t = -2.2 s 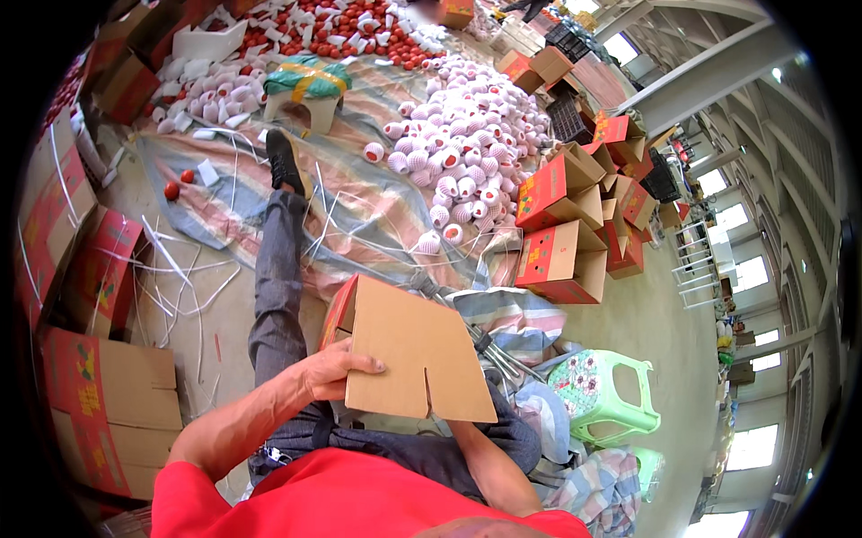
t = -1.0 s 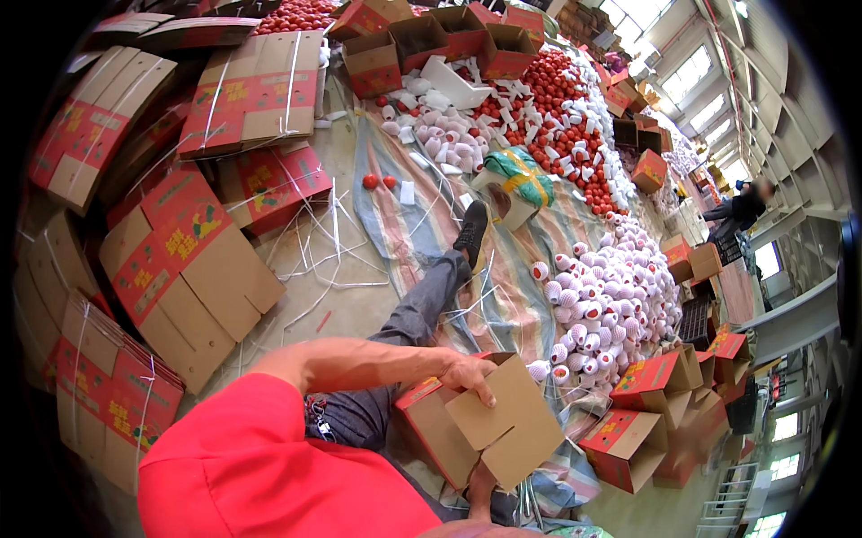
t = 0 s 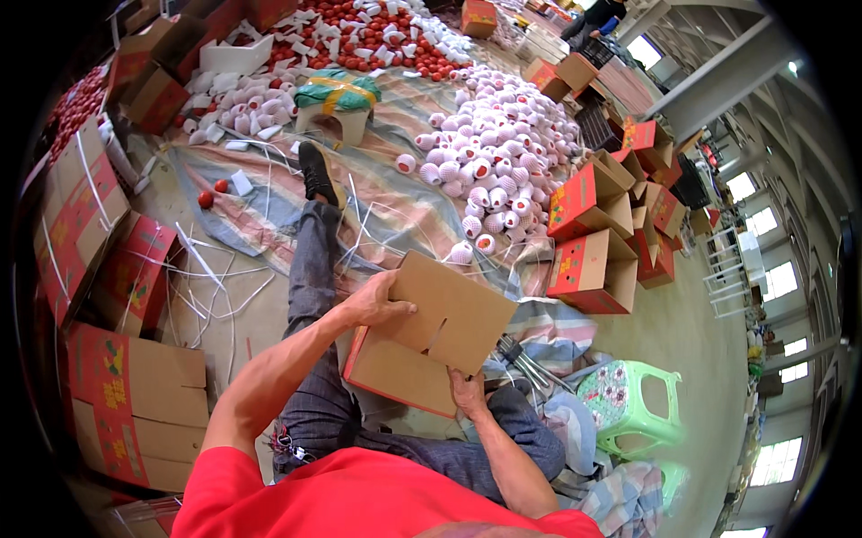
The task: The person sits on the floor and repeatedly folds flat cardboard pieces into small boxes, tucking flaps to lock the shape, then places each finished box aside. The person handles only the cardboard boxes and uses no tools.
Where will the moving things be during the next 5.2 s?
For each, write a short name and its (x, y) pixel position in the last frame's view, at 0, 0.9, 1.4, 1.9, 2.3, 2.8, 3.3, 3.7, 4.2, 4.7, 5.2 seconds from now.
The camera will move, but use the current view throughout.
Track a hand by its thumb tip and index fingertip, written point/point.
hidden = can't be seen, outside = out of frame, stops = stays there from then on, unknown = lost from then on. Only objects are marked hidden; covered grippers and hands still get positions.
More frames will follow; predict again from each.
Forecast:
red and brown cardboard box: (423, 336) (393, 383) (409, 320) (430, 327) (418, 334) (407, 338) (391, 354) (392, 371) (391, 379) (403, 365) (409, 359)
left hand: (412, 310)/(418, 283) (384, 363)/(388, 333) (404, 286)/(404, 268) (425, 294)/(426, 273) (404, 307)/(406, 281) (393, 312)/(395, 291) (394, 309)/(416, 285) (399, 333)/(412, 321) (397, 354)/(406, 338) (394, 387)/(412, 345) (429, 336)/(441, 311)
right hand: (452, 368)/(456, 358) (428, 400)/(435, 385) (441, 343)/(445, 334) (451, 354)/(460, 342) (445, 359)/(471, 339) (453, 349)/(475, 301) (444, 358)/(465, 317) (440, 361)/(443, 335) (432, 383)/(435, 352) (424, 361)/(437, 337) (430, 340)/(444, 319)

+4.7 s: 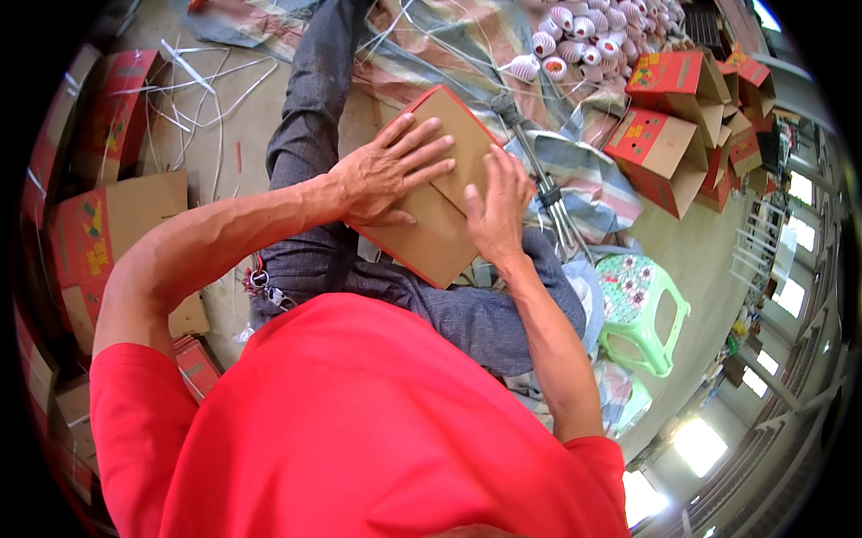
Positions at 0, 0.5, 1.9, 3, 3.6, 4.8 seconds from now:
red and brown cardboard box: (434, 188) (443, 178) (433, 205) (487, 145) (495, 167) hidden
left hand: (413, 221)/(455, 160) (483, 150)/(512, 118) (390, 267)/(392, 262) (462, 149)/(473, 139) (404, 196)/(413, 185) (288, 143)/(294, 112)
right hand: (467, 187)/(495, 154) (482, 155)/(510, 130) (509, 217)/(505, 212) (544, 168)/(556, 166) (579, 174)/(586, 161) (601, 146)/(618, 129)

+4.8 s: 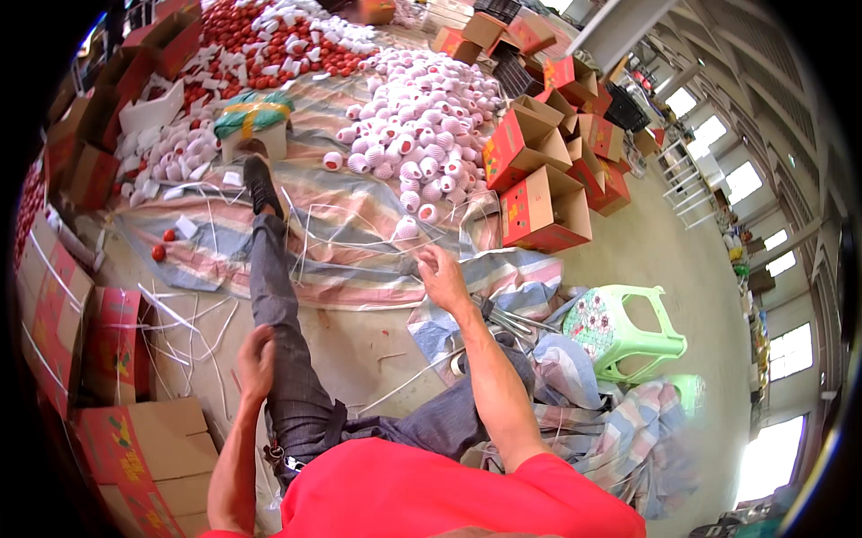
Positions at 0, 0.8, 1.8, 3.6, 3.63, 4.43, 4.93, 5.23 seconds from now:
red and brown cardboard box: (146, 464) (146, 464) (175, 489) (318, 293) (328, 300) (380, 243) (373, 253) (354, 278)
left hand: (269, 343)/(266, 326) (215, 520)/(216, 537) (233, 529)/outside (264, 419)/(290, 403) (273, 421)/(301, 405) (273, 387)/(246, 360) (295, 350)/(315, 297) (318, 378)/(325, 312)
right hand: (420, 263)/(427, 245) (370, 374)/(375, 360) (379, 385)/(384, 371) (431, 262)/(414, 224) (454, 255)/(429, 217) (409, 203)/(395, 188) (376, 206)/(383, 186) (367, 232)/(368, 196)

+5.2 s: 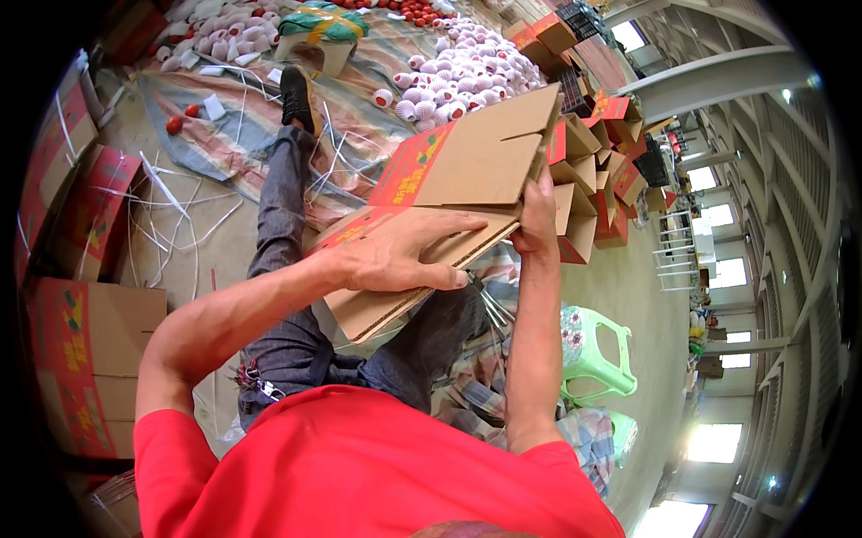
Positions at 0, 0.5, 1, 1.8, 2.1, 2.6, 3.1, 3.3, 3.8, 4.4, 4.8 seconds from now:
red and brown cardboard box: (442, 204) (438, 221) (425, 226) (468, 223) (462, 190) (437, 200) (431, 186) (438, 175) (403, 226) (448, 228) (457, 233)
left hand: (459, 281)/(483, 219) (440, 288)/(462, 243) (461, 338)/(465, 249) (416, 342)/(401, 305) (393, 221)/(380, 202) (405, 214)/(390, 206) (412, 200)/(396, 189) (431, 176)/(411, 165) (454, 244)/(439, 234) (465, 230)/(474, 220) (471, 199)/(478, 195)
right hand: (517, 169)/(523, 141) (526, 199)/(530, 168) (524, 169)/(533, 142) (584, 182)/(562, 174) (597, 189)/(564, 165) (583, 170)/(547, 138) (530, 138)/(501, 135) (500, 158)/(490, 160) (404, 228)/(402, 202) (486, 230)/(494, 210) (476, 239)/(506, 210)

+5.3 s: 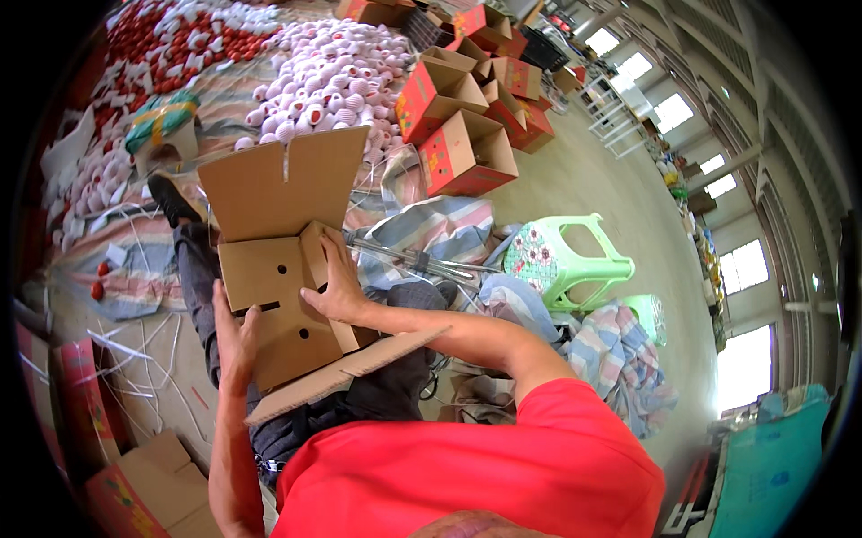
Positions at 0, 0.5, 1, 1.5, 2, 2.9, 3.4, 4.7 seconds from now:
red and brown cardboard box: (285, 289) (288, 314) (282, 313) (269, 310) (274, 315) (299, 343) (313, 337) (315, 320)
left hand: (252, 312)/(221, 278) (287, 321)/(261, 283) (254, 329)/(250, 307) (245, 361)/(249, 354) (226, 345)/(226, 316) (258, 382)/(257, 362) (271, 355)/(271, 347) (284, 324)/(274, 301)
right hand: (303, 290)/(323, 233) (295, 306)/(289, 286) (289, 304)/(274, 295) (289, 316)/(275, 303) (319, 308)/(323, 281) (339, 374)/(333, 368) (357, 366)/(351, 356) (352, 341)/(355, 333)

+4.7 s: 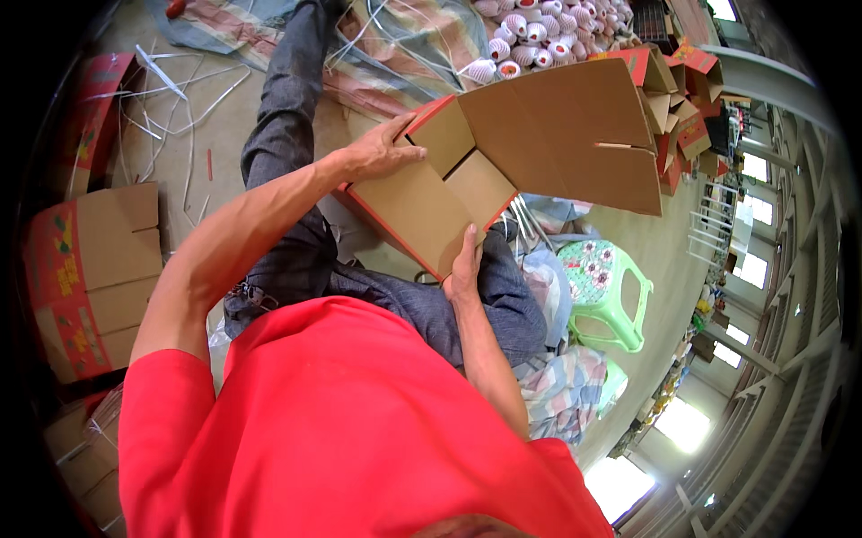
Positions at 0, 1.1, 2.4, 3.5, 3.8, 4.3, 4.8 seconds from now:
red and brown cardboard box: (451, 175) (441, 143) (436, 121) (443, 114) (432, 115) (400, 121) (377, 153)
left hand: (423, 155)/(419, 120) (418, 90)/(404, 36) (456, 71)/(468, 59) (437, 65)/(447, 49) (429, 66)/(440, 48) (398, 82)/(412, 60) (397, 87)/(428, 61)
right hand: (473, 226)/(468, 215) (477, 192)/(475, 184) (460, 168)/(461, 164) (470, 153)/(478, 144) (462, 156)/(473, 148) (478, 114)/(490, 80) (454, 140)/(458, 106)

